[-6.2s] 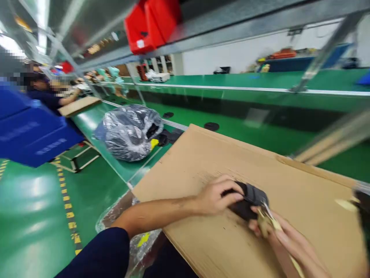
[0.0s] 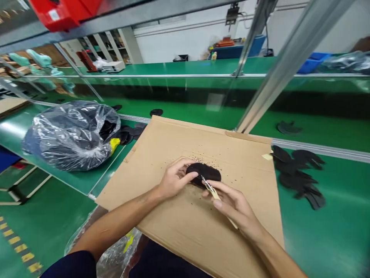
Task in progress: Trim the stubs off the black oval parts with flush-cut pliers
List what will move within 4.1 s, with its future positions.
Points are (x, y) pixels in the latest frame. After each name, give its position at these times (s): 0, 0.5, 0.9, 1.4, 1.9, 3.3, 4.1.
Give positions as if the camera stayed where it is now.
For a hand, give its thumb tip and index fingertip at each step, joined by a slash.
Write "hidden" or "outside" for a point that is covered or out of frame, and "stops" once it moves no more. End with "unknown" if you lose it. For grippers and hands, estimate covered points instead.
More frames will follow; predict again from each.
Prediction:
flush-cut pliers with cream handles: (212, 192) (212, 196) (209, 197) (207, 198) (210, 198) (207, 203) (207, 202)
black layered oval part: (203, 174) (204, 176) (203, 174) (202, 174) (204, 178) (202, 183) (195, 176)
left hand: (198, 172)/(197, 164) (199, 177)/(198, 169) (198, 174)/(199, 167) (199, 172)/(200, 167) (200, 178)/(200, 173) (200, 185)/(207, 178) (198, 178)/(199, 173)
right hand: (213, 197)/(202, 181) (211, 201)/(201, 182) (207, 203)/(199, 184) (205, 204)/(197, 183) (207, 203)/(200, 181) (207, 213)/(198, 189) (205, 210)/(198, 189)

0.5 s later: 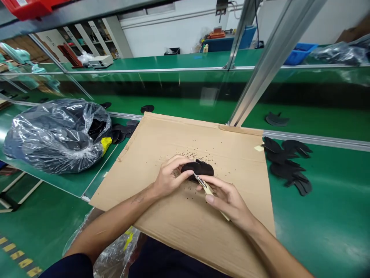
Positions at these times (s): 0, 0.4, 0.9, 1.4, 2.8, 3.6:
flush-cut pliers with cream handles: (206, 188) (203, 190) (201, 191) (203, 191) (201, 195) (201, 195)
black layered oval part: (197, 170) (196, 168) (196, 168) (197, 172) (195, 176) (188, 171)
left hand: (193, 171)/(192, 163) (192, 168)/(193, 161) (193, 166)/(194, 161) (194, 172)/(194, 167) (193, 179)/(201, 171) (191, 172)/(192, 167)
right hand: (204, 193)/(195, 176) (201, 196)/(193, 178) (199, 197)/(192, 177) (200, 196)/(194, 175) (200, 206)/(192, 183) (199, 203)/(192, 183)

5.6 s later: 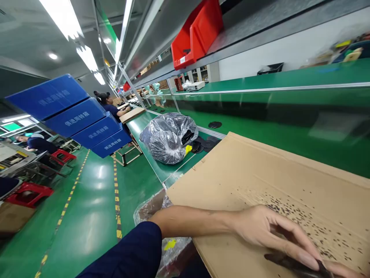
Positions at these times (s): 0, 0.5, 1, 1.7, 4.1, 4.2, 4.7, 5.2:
black layered oval part: (298, 265) (328, 264) (289, 230) (279, 243) (300, 227) (292, 222) (284, 235) (284, 240)
left hand: (312, 264)/(323, 263) (330, 275)/(339, 246) (305, 229)/(305, 217) (306, 244)/(316, 235) (301, 218)/(289, 201) (299, 219)/(289, 205) (298, 236)/(298, 233) (303, 244)/(299, 241)

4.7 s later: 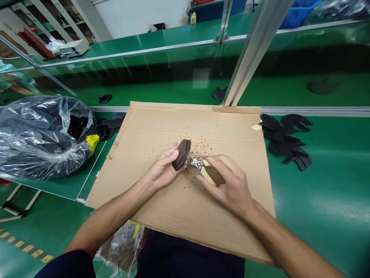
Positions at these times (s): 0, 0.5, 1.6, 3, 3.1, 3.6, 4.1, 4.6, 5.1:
flush-cut pliers with cream handles: (203, 168) (203, 167) (204, 168) (202, 178) (198, 180) (206, 174) (211, 168) (231, 167) (226, 158)
black layered oval part: (182, 154) (184, 157) (184, 155) (185, 164) (185, 166) (185, 98) (164, 94) stops
black curved ribbed part: (219, 94) (219, 94) (219, 94) (219, 94) (219, 94) (219, 94) (219, 94) (210, 103) (204, 171)
left hand: (183, 150)/(182, 149) (184, 153)/(184, 153) (185, 153)/(183, 149) (185, 146)/(192, 154) (187, 155)/(192, 158) (183, 99)/(183, 98) (198, 94)/(199, 90) (204, 96)/(201, 92) (188, 141)/(190, 136)
right hand: (199, 172)/(201, 159) (199, 172)/(201, 159) (204, 168)/(200, 161) (203, 176)/(197, 165) (202, 177)/(195, 171) (208, 173)/(206, 163) (210, 171)/(208, 158) (221, 164)/(220, 158) (209, 160)/(213, 157)

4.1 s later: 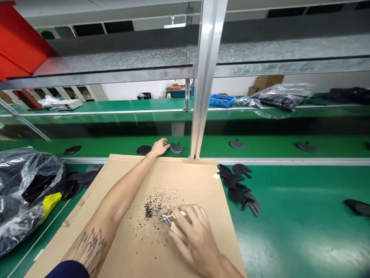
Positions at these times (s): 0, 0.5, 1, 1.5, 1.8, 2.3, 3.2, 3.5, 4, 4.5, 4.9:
flush-cut pliers with cream handles: (173, 222) (188, 219) (183, 210) (192, 204) (192, 205) (184, 217) (176, 217) (176, 219) stops
black curved ribbed part: (176, 149) (171, 157) (165, 224) (173, 211) (172, 213) (166, 237) (166, 223) stops
black flat oval part: hidden hidden hidden (75, 171) (106, 170) (160, 217) (157, 218) (155, 219) (155, 217) (155, 221) (154, 221)
left hand: (167, 146)/(167, 142) (168, 151)/(166, 148) (152, 194)/(154, 188) (81, 173)/(83, 167) (104, 168)/(105, 164) (160, 215)/(160, 210) (156, 212)/(160, 203) (154, 213)/(158, 204) (154, 212)/(155, 204) (155, 217)/(159, 208) (154, 215)/(157, 206)
right hand: (173, 226)/(170, 211) (180, 217)/(179, 210) (167, 215)/(173, 209) (174, 207)/(181, 200) (175, 209)/(181, 200) (166, 224)/(171, 210) (161, 222)/(166, 214) stops

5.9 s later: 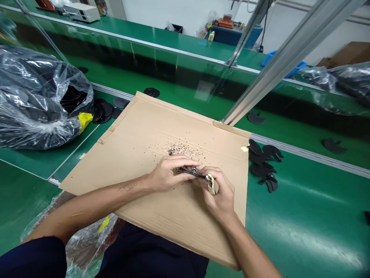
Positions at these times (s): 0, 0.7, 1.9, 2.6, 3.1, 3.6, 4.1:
flush-cut pliers with cream handles: (212, 184) (210, 185) (199, 184) (204, 175) (205, 171) (199, 174) (199, 174)
black curved ribbed part: (194, 173) (194, 181) (171, 180) (175, 172) (180, 164) (184, 161) (185, 164)
black flat oval part: (187, 171) (188, 181) (177, 171) (180, 163) (183, 154) (183, 157) (184, 162)
left hand: (195, 175)/(203, 166) (192, 179)/(205, 176) (184, 168)/(182, 171) (187, 157)/(185, 162) (188, 153)/(189, 146) (188, 156)/(187, 147) (192, 159)/(187, 153)
right hand: (202, 177)/(200, 177) (200, 178)/(198, 178) (191, 182)/(191, 176) (205, 173)/(199, 171) (203, 169)/(205, 161) (195, 173)/(198, 166) (196, 172)/(198, 165)

